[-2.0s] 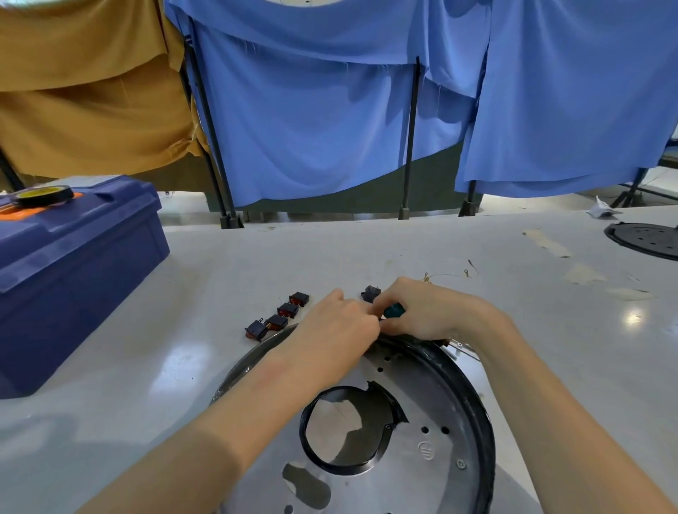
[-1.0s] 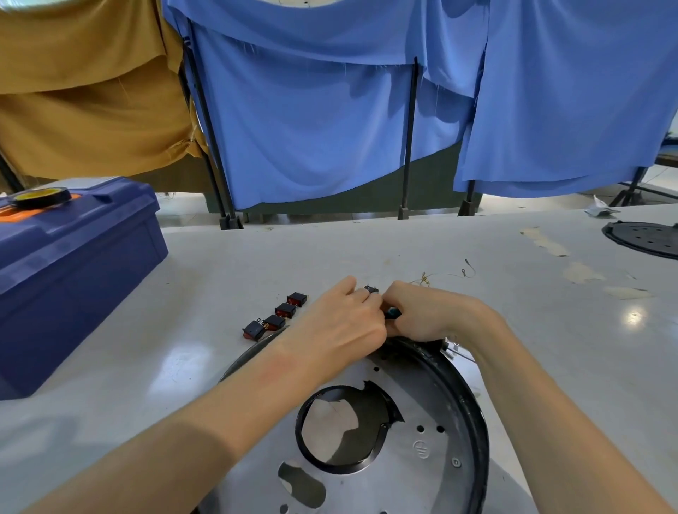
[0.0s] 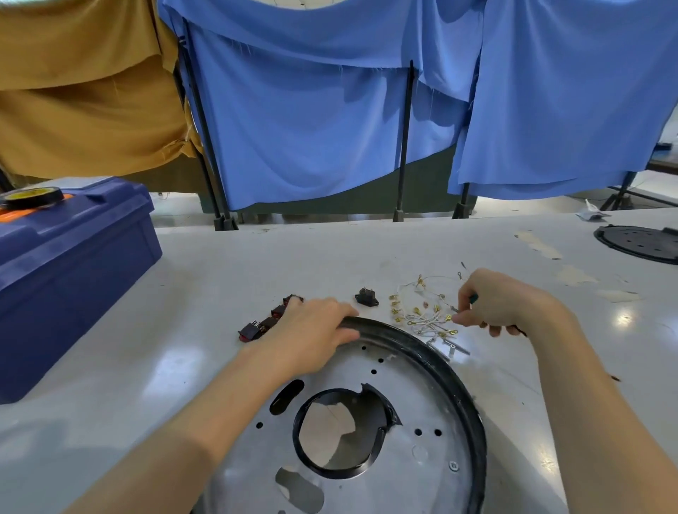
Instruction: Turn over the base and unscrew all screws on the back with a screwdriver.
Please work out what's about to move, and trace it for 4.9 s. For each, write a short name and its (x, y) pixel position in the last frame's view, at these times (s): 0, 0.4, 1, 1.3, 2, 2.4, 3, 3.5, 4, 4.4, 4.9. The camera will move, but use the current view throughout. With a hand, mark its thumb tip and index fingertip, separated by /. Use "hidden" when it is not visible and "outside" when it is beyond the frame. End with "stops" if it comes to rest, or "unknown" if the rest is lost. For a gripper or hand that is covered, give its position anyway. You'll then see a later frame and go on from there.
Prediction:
round perforated metal disc: (341, 432) (341, 431) (338, 425) (333, 416) (274, 406) (253, 423) (279, 429) (336, 413) (352, 416) (332, 422) (389, 434)
black plastic outer ring: (341, 440) (341, 438) (338, 432) (333, 424) (279, 415) (258, 430) (281, 435) (335, 424) hidden hidden hidden
teal-handled screwdriver: (498, 318) (492, 315) (485, 310) (464, 321) (416, 336) (370, 340) (478, 303) (488, 298) (410, 298) (445, 313) (450, 265)
small silver screw: (453, 309) (459, 347) (460, 347) hidden hidden hidden hidden hidden hidden hidden hidden
left hand: (359, 325)/(361, 312) (354, 334)/(336, 342) (344, 325)/(320, 330) (337, 308)/(313, 318) (280, 298)/(260, 312) (271, 317)/(252, 329) (301, 324)/(283, 333) (317, 314)/(305, 316) (366, 324)/(362, 303) (330, 318)/(331, 304) (357, 335)/(342, 345)
right hand: (453, 317)/(470, 322) (463, 342)/(475, 337) (443, 301)/(448, 307) (415, 307)/(408, 300) (392, 360)/(390, 352) (372, 379)/(365, 363) (470, 328)/(474, 327) (431, 300)/(464, 317) (387, 324)/(392, 317) (408, 342)/(423, 338) (411, 240)/(411, 249)

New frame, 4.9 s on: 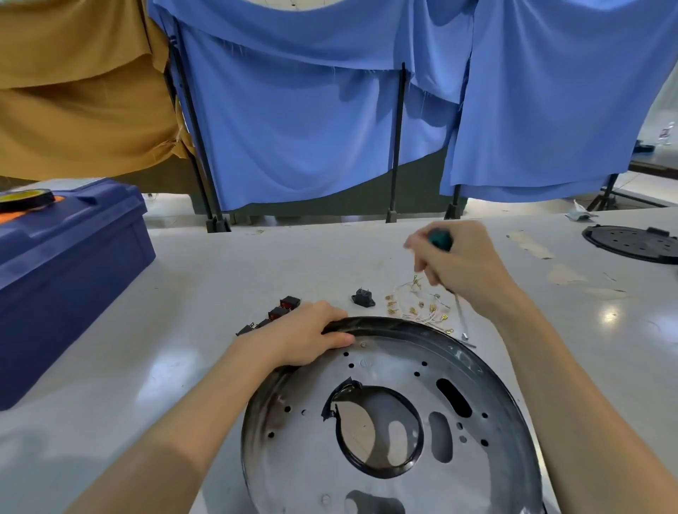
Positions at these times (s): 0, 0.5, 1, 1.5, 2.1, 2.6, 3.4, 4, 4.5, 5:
round perforated metal disc: (390, 432) (385, 434) (385, 435) (385, 436) (381, 437) (373, 438) stops
teal-handled screwdriver: (447, 265) (410, 269) (402, 278) (400, 279) (377, 278) (365, 273) (365, 276) stops
left hand: (356, 335)/(341, 345) (349, 334)/(334, 348) (349, 334)/(333, 346) (349, 334)/(334, 347) (355, 339)/(358, 321) (375, 279)/(390, 274) (365, 277)/(374, 269) (368, 284)/(374, 282) (360, 279)/(374, 274) (351, 280)/(374, 285)
right hand: (409, 241)/(409, 250) (413, 213)/(416, 248) (391, 230)/(401, 258) (394, 231)/(398, 254) (361, 233)/(373, 239) (341, 243)/(354, 204) (368, 248)/(347, 230) (340, 254)/(341, 226) (360, 254)/(345, 220) (363, 246)/(344, 228)

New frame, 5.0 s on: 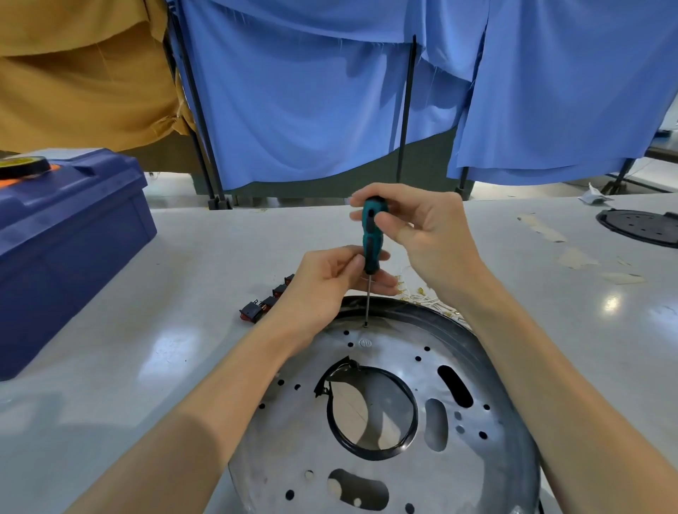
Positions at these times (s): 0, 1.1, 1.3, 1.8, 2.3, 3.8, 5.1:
left hand: (361, 256)/(385, 261) (371, 260)/(387, 257) (379, 263)/(379, 262) (371, 258)/(387, 253) (371, 260)/(379, 260) (366, 254)/(384, 259) (364, 250)/(383, 257)
right hand: (375, 219)/(356, 199) (373, 222)/(354, 190) (351, 226)/(347, 196) (368, 219)/(357, 186) (360, 215)/(353, 195) (372, 220)/(360, 181) (369, 222)/(362, 183)

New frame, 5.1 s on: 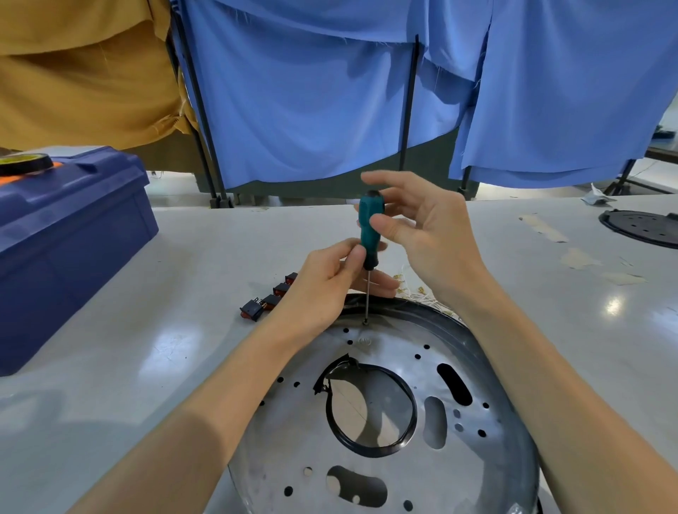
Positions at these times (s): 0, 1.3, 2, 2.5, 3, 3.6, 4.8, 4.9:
teal-handled screwdriver: (370, 247) (374, 247) (369, 248) (370, 247) (425, 218) (401, 282) stops
left hand: (364, 248)/(384, 255) (369, 260)/(381, 260) (377, 258)/(376, 254) (371, 259)/(380, 259) (364, 312)/(373, 305) (356, 302)/(361, 312) (353, 301)/(349, 314) (345, 308)/(345, 315)
right hand: (370, 220)/(363, 181) (374, 205)/(362, 188) (354, 224)/(355, 190) (365, 218)/(362, 184) (427, 178)/(406, 154) (384, 306)/(382, 300) (388, 308)/(389, 305) (386, 307)/(388, 303)

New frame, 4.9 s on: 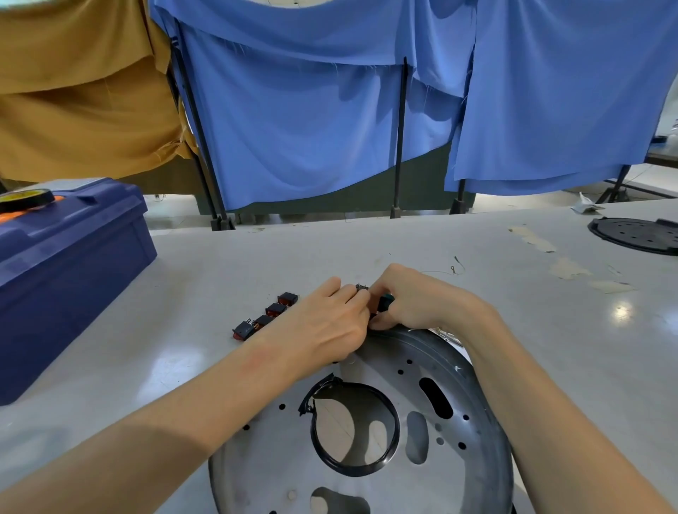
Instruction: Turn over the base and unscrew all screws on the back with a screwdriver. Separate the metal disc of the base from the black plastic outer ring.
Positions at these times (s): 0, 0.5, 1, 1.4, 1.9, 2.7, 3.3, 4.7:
round perforated metal disc: (362, 430) (362, 430) (362, 430) (362, 428) (364, 423) (323, 307) (224, 277) (207, 290)
teal-handled screwdriver: (386, 303) (388, 294) (413, 266) (557, 331) (507, 313) (468, 298) (390, 328) hidden
small silver screw: hidden (346, 299) (386, 269) (471, 314) (471, 330) stops
left hand: (330, 327)/(330, 334) (348, 284)/(349, 282) (366, 266)/(368, 261) (353, 328)/(330, 337) (347, 323)/(313, 333) (258, 255)/(256, 284) (177, 329)/(189, 321) (225, 304)/(221, 333)
right hand: (371, 325)/(372, 321) (358, 318)/(361, 314) (379, 282)/(391, 292) (472, 322)/(486, 315) (434, 285)/(461, 314) (407, 241)/(433, 294) (370, 356)/(376, 351) (373, 355)/(392, 353)

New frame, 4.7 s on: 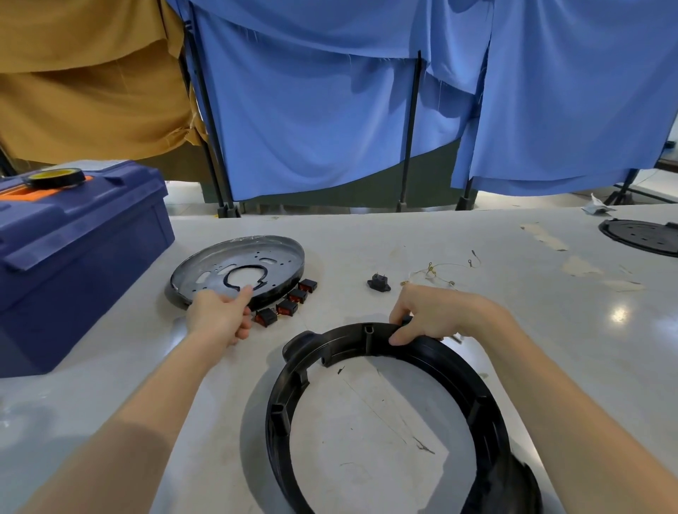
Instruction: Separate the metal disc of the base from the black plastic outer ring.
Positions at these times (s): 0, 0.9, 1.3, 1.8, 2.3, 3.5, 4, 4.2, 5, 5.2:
black plastic outer ring: (388, 432) (412, 396) (408, 402) (387, 415) (390, 412) (388, 389) (373, 349) (430, 344) (350, 297) (354, 294)
teal-handled screwdriver: hidden hidden hidden hidden (424, 272) (516, 295) hidden hidden hidden hidden
small silver screw: hidden hidden hidden hidden (399, 285) (498, 317) hidden hidden hidden hidden
left hand: (251, 287)/(248, 315) (381, 356)/(379, 340) (317, 319)/(319, 324) (343, 309)/(338, 310) (406, 266)/(394, 295) (356, 275)/(337, 306) unknown
right hand: (396, 341)/(417, 339) (412, 302)/(418, 314) (414, 310)/(422, 323) (397, 325)/(420, 331) (391, 294)/(390, 290) (455, 255)/(476, 297) (381, 257)/(380, 274) unknown

